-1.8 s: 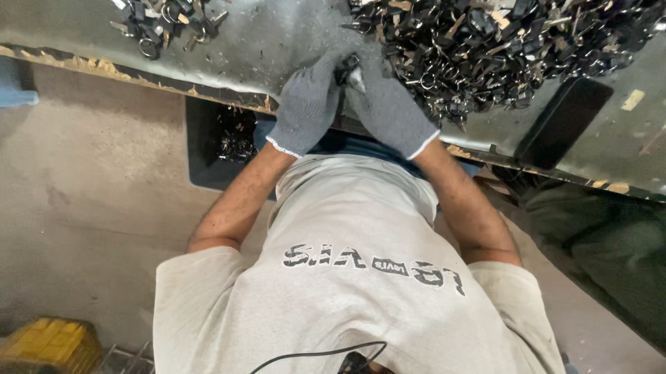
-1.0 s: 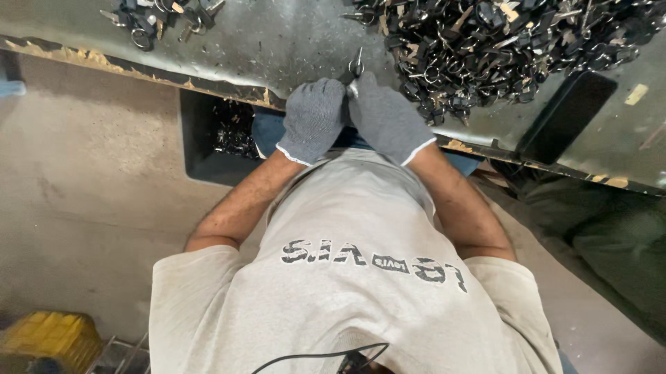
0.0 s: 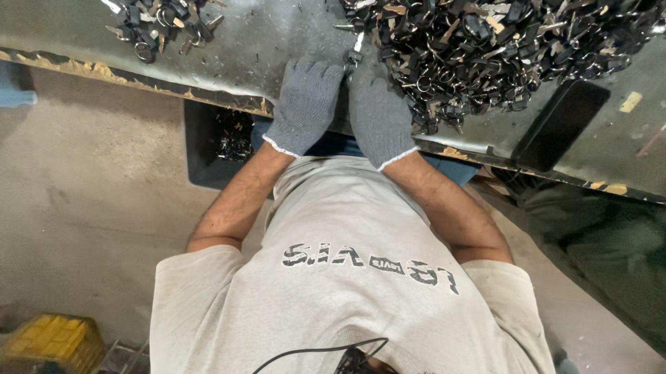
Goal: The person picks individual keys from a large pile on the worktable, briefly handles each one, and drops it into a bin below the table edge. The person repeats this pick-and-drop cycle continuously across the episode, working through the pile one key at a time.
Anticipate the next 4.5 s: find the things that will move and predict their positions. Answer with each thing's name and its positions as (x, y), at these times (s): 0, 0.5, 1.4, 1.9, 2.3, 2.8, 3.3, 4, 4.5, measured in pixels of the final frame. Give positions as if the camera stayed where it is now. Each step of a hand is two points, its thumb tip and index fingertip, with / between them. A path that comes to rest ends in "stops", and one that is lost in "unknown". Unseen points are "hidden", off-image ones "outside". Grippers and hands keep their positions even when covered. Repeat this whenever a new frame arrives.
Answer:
small metal hand tool: (352, 89) (354, 77) (350, 94) (362, 87) (359, 89) (355, 92) (351, 95) (370, 83) hidden
left hand: (335, 86)/(339, 70) (337, 87)/(339, 73) (331, 53)/(329, 33) (334, 81)/(332, 48) (338, 95)/(343, 74) (336, 96)/(340, 76) (341, 97)/(333, 93) (335, 73)/(337, 49) (338, 83)/(341, 65)
right hand: (358, 84)/(374, 44) (355, 88)/(367, 57) (344, 108)/(357, 81) (359, 100)/(371, 72) (355, 86)/(369, 74) (357, 92)/(370, 65) (359, 101)/(368, 92) (362, 96)/(379, 73) (355, 91)/(365, 84)

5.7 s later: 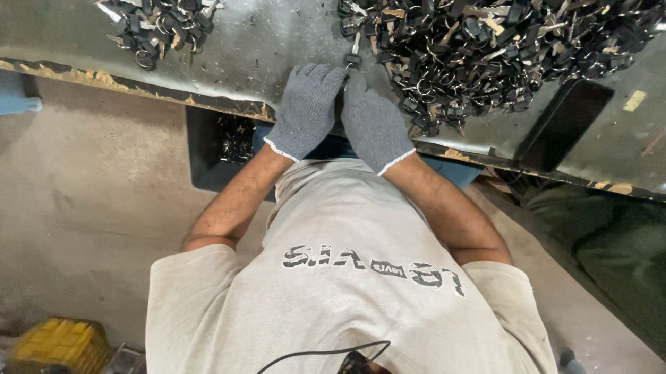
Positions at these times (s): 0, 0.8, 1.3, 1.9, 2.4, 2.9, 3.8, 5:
black-headed keys on a ring: (353, 59) (349, 72) (354, 81) hidden hidden hidden hidden hidden
small metal hand tool: hidden (349, 99) (352, 98) (355, 97) (357, 98) (354, 104) (349, 114) hidden
left hand: (337, 95)/(345, 73) (334, 93)/(343, 72) (338, 96)/(344, 80) (322, 39)/(320, 28) (332, 84)/(337, 54) (335, 90)/(338, 80) (337, 82)/(342, 53) (338, 89)/(338, 79)
right hand: (349, 96)/(357, 83) (359, 105)/(366, 98) (362, 96)/(375, 83) (354, 108)/(366, 80) (354, 113)/(368, 76) (356, 87)/(368, 63) (351, 123)/(360, 90) (355, 96)/(370, 75)

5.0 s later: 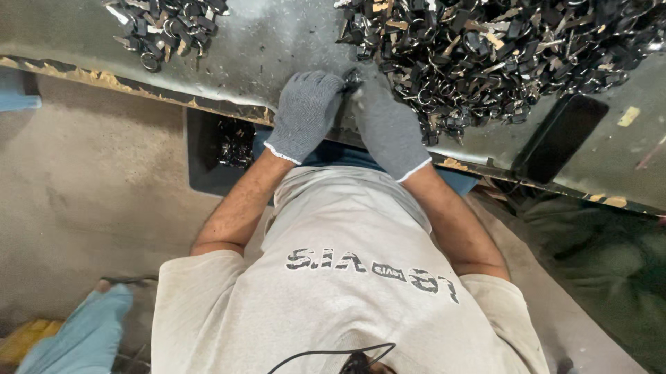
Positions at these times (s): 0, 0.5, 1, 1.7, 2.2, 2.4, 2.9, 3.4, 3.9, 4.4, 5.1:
black-headed keys on a ring: (351, 80) (351, 79) (351, 81) (349, 80) (348, 80) (351, 84) (315, 64) hidden hidden hidden hidden
black-headed keys on a ring: hidden hidden hidden hidden hidden hidden hidden hidden (344, 76) (351, 77) (359, 74)
small metal hand tool: hidden hidden (352, 99) (345, 100) (344, 102) (348, 100) (357, 96) (357, 107) (363, 110) (356, 97) (349, 101)
left hand: (339, 97)/(339, 86) (331, 102)/(341, 79) (336, 101)/(332, 89) (331, 105)/(341, 84) (333, 107)/(339, 78) (335, 105)/(340, 86) (312, 80)/(311, 50) (325, 18)/outside (339, 95)/(338, 69) (337, 103)/(341, 88) (335, 109)/(349, 82)
right hand: (357, 103)/(371, 83) (354, 109)/(361, 102) (351, 112)/(370, 88) (345, 114)/(359, 103) (348, 116)/(358, 99) (358, 111)/(367, 84) (355, 109)/(366, 80) (353, 118)/(365, 88) (356, 122)/(369, 97) (356, 105)/(370, 73) (351, 110)/(363, 96)

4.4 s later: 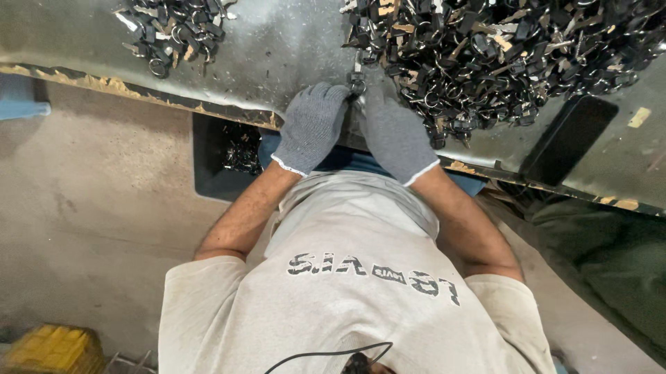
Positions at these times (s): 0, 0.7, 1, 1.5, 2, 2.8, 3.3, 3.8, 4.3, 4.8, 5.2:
black-headed keys on a ring: (356, 81) (364, 78) (361, 88) (348, 94) (357, 98) (361, 92) (360, 86) (356, 90) (357, 80) (357, 80) (358, 95)
small metal hand tool: (361, 101) (354, 105) (360, 105) (369, 105) (365, 107) (372, 102) (376, 99) (363, 97) (360, 102) stops
left hand: (343, 107)/(346, 92) (341, 113)/(354, 86) (343, 110)/(344, 100) (346, 117)/(337, 109) (347, 103)/(351, 85) (348, 114)/(348, 102) (350, 108)/(346, 92) (345, 108)/(346, 97) (342, 114)/(350, 89) (342, 109)/(341, 97) (345, 119)/(342, 110)
right hand: (362, 109)/(375, 77) (356, 114)/(368, 100) (365, 121)/(380, 85) (362, 119)/(371, 88) (362, 122)/(378, 115) (369, 112)/(373, 109) (366, 114)/(383, 91) (365, 111)/(374, 85) (366, 117)/(373, 110) (357, 114)/(368, 87) (361, 122)/(371, 116)

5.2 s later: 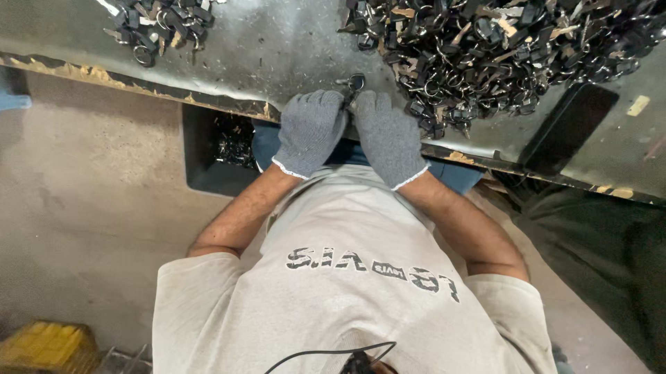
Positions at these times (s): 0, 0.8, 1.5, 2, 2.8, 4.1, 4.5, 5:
black-headed keys on a ring: (354, 84) (288, 33) hidden hidden hidden hidden hidden hidden
black-headed keys on a ring: hidden hidden (339, 57) (352, 56) (360, 66) (354, 75) (359, 79) (349, 83)
small metal hand tool: (357, 97) (366, 96) (359, 98) (360, 91) (362, 80) (351, 94) (363, 86) (353, 98)
left hand: (341, 109)/(338, 100) (310, 74)/(305, 66) (338, 82)/(334, 57) (339, 89)/(342, 70) (339, 88)/(343, 75) (343, 105)/(337, 100) (347, 102)/(336, 103) (343, 87)/(342, 64)
right hand: (358, 112)/(368, 105) (360, 109)/(374, 63) (355, 114)/(367, 79) (360, 89)/(372, 72) (355, 94)/(370, 83) (354, 101)/(365, 89) (362, 103)/(378, 64) (359, 111)/(370, 91)

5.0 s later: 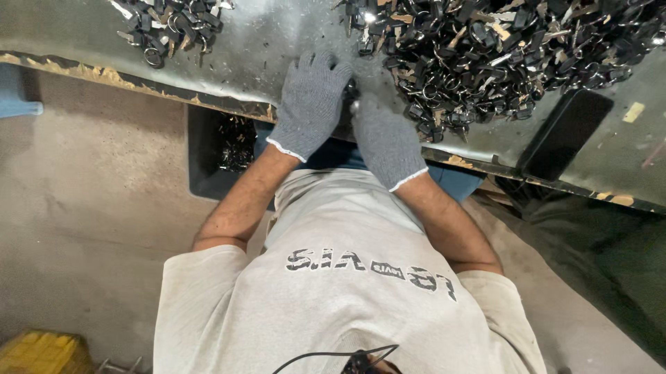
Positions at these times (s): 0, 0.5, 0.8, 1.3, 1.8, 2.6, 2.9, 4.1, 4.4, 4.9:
black-headed keys on a ring: (351, 89) (359, 72) (361, 76) (365, 76) (362, 69) (360, 88) (259, 13) hidden hidden hidden
small metal hand tool: (355, 105) (356, 97) (372, 94) (360, 93) (349, 99) (357, 99) (361, 99) (356, 83) hidden hidden
left hand: (344, 93)/(344, 71) (338, 101)/(344, 86) (340, 101)/(344, 87) (342, 99)/(348, 83) (338, 103)/(349, 78) (347, 109)/(337, 108) (325, 65)/(328, 54) (334, 91)/(337, 74) (333, 96)/(340, 63) (341, 88)/(344, 64)
right hand: (360, 117)/(371, 98) (353, 98)/(371, 62) (359, 110)/(367, 73) (363, 102)/(378, 86) (348, 108)/(359, 88) (365, 107)/(379, 89) (360, 107)/(378, 77) (351, 95)/(364, 79) (364, 92)/(376, 83) (358, 95)/(363, 80)

